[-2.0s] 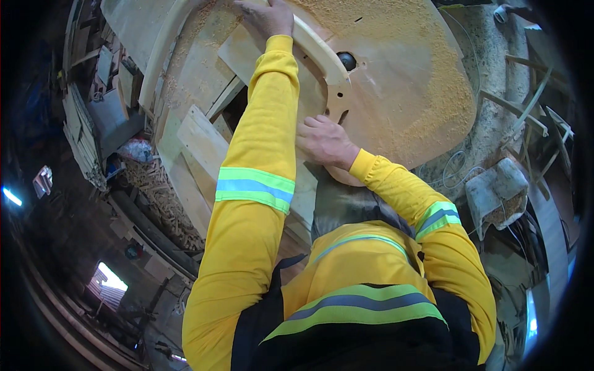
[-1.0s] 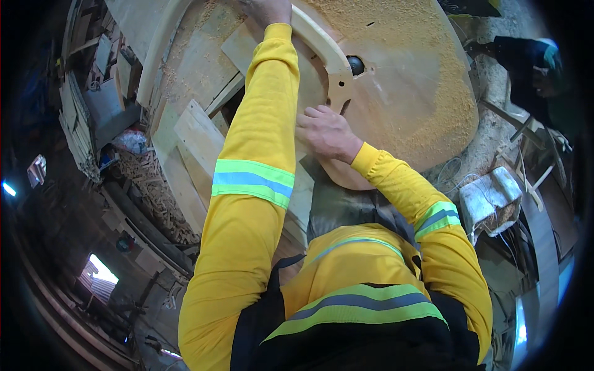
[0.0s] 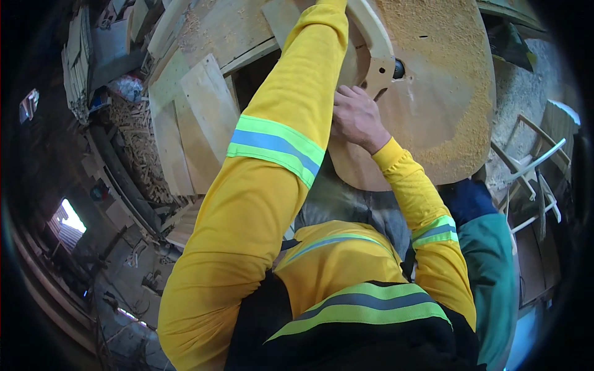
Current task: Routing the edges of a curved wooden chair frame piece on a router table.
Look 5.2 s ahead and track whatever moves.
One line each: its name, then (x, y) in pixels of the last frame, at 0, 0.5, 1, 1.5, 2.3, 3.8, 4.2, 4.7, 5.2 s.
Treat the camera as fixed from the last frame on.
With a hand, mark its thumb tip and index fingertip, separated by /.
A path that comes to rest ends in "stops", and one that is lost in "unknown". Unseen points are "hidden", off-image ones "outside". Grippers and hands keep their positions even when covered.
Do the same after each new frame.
U-shaped wooden chair frame piece: (362, 15) (364, 14) (364, 17) (362, 5) outside outside outside outside outside
left hand: outside outside outside outside (174, 31)/(159, 23) (173, 30)/(158, 20) (172, 32)/(158, 26) (173, 38)/(158, 32) (178, 52)/(163, 46)
right hand: (322, 117)/(331, 114) (291, 139)/(282, 126) (296, 136)/(290, 126) (299, 125)/(294, 110) (296, 131)/(301, 131) (292, 142)/(296, 137) (295, 130)/(303, 130) (306, 126)/(309, 126) (316, 117)/(323, 117)

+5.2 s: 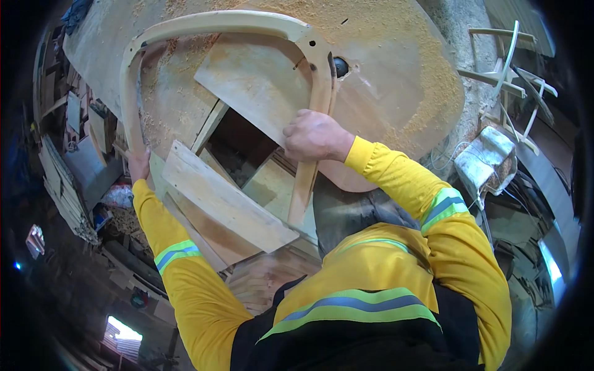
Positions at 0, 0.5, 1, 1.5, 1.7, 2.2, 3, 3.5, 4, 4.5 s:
U-shaped wooden chair frame piece: (227, 21) (224, 21) (223, 22) (218, 23) (169, 41) (311, 29) (150, 67) (198, 31) (195, 30) (194, 26)
left hand: (147, 150)/(132, 150) (147, 156)/(131, 152) (153, 160)/(136, 158) (156, 163)/(138, 163) (157, 162)/(142, 164) (161, 163)/(146, 166) (165, 166)/(150, 169) (167, 169)/(151, 173) (168, 171)/(152, 176) (173, 171)/(158, 176)
right hand: (293, 152)/(300, 148) (298, 149)/(304, 147) (300, 144)/(306, 141) (301, 136)/(308, 134) (303, 131)/(309, 127) (306, 121)/(315, 118) (297, 110)/(308, 105) (294, 106)/(300, 100) (289, 99)/(299, 93) (293, 89)/(297, 85)

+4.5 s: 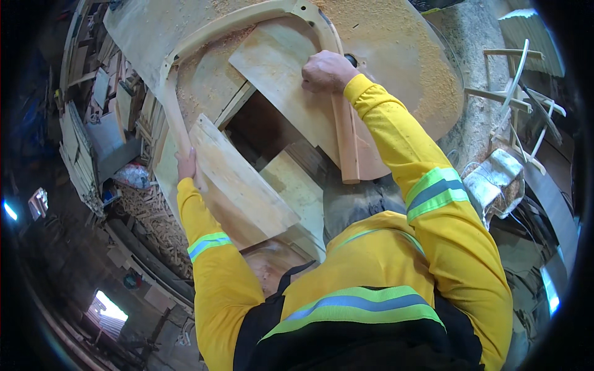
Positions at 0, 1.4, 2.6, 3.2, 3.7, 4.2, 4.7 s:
U-shaped wooden chair frame piece: (232, 20) (198, 47) (228, 20) (183, 55) (223, 20) (219, 20) (211, 26)
left hand: (192, 149)/(176, 152) (206, 153)/(185, 158) (351, 103)/(327, 90) (218, 142)/(189, 152) (201, 166)/(178, 162) (204, 169)/(177, 161) (208, 173)/(181, 165)
right hand: (311, 80)/(315, 79) (310, 72)/(317, 68) (353, 167)/(362, 137) (352, 155)/(366, 127) (351, 152)/(364, 133) (352, 148)/(363, 125) (353, 143)/(358, 124)

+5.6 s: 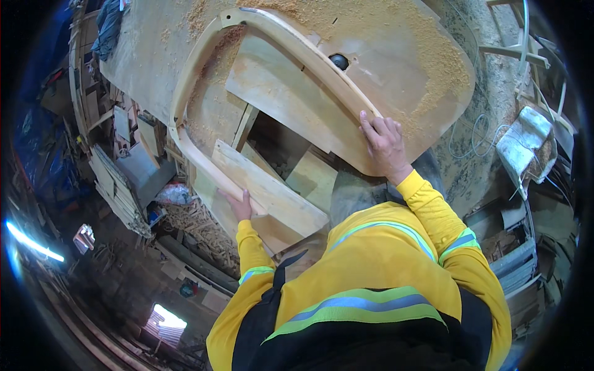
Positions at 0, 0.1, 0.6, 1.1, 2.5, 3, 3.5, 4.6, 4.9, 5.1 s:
U-shaped wooden chair frame piece: (193, 63) (192, 65) (193, 71) (191, 74) (186, 75) (182, 79) (182, 77) (184, 81) (176, 92) (178, 90)
right hand: (365, 133)/(362, 114) (365, 131)/(362, 114) (365, 127)/(361, 109) (367, 126)/(359, 105) (353, 110)/(342, 88) (354, 110)/(343, 88) (354, 109)/(343, 87) (353, 107)/(340, 83) (363, 107)/(344, 79) (363, 107)/(345, 80)

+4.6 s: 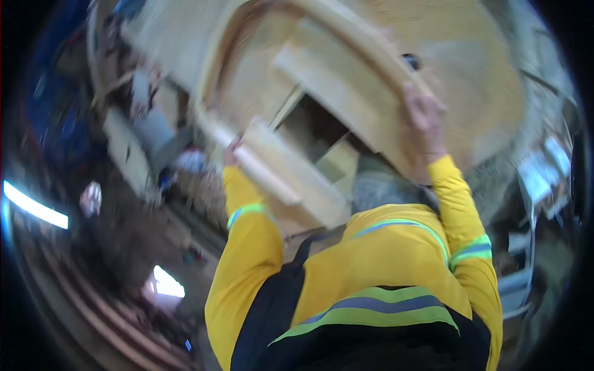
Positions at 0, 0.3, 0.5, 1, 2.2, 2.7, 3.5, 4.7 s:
U-shaped wooden chair frame piece: (215, 51) (204, 62) (207, 60) (204, 49) (204, 45) (205, 44) (199, 43) (194, 41)
left hand: (232, 144)/(235, 138) (234, 144)/(236, 138) (232, 141)/(236, 135) (227, 131)/(214, 141) (223, 129)/(209, 134) (224, 129)/(211, 132) (219, 128)/(206, 130) (216, 125)/(204, 129)
right hand: (406, 110)/(400, 83) (416, 111)/(404, 80) (416, 111)/(406, 81) (402, 110)/(397, 81) (391, 104)/(387, 77) (388, 99)/(387, 73) (383, 93)/(380, 67) (373, 84)/(369, 58)

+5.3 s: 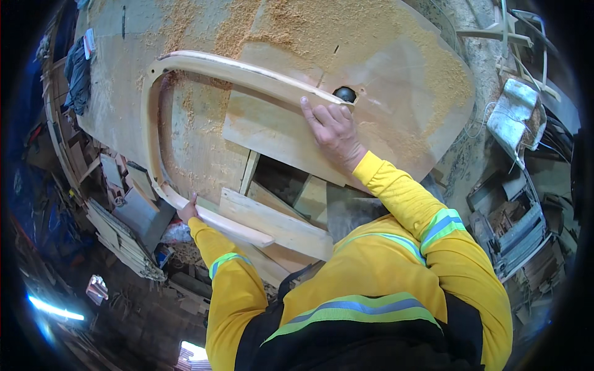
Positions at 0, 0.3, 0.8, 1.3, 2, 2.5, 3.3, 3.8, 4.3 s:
U-shaped wooden chair frame piece: (150, 125) (150, 126) (150, 125) (148, 125) (141, 132) (151, 321) outside outside outside
left hand: (196, 194)/(184, 200) (195, 195)/(182, 200) (195, 194)/(181, 199) (191, 194)/(181, 200) (184, 206)/(176, 210) (226, 297)/(220, 300) outside outside unknown
right hand: (318, 123)/(305, 102) (316, 123)/(301, 100) (313, 121)/(298, 99) (310, 120)/(296, 97) (277, 108)/(267, 88) (384, 235)/(375, 217) (485, 264)/(507, 259) (494, 314)/(492, 325) (512, 296)/(516, 306)

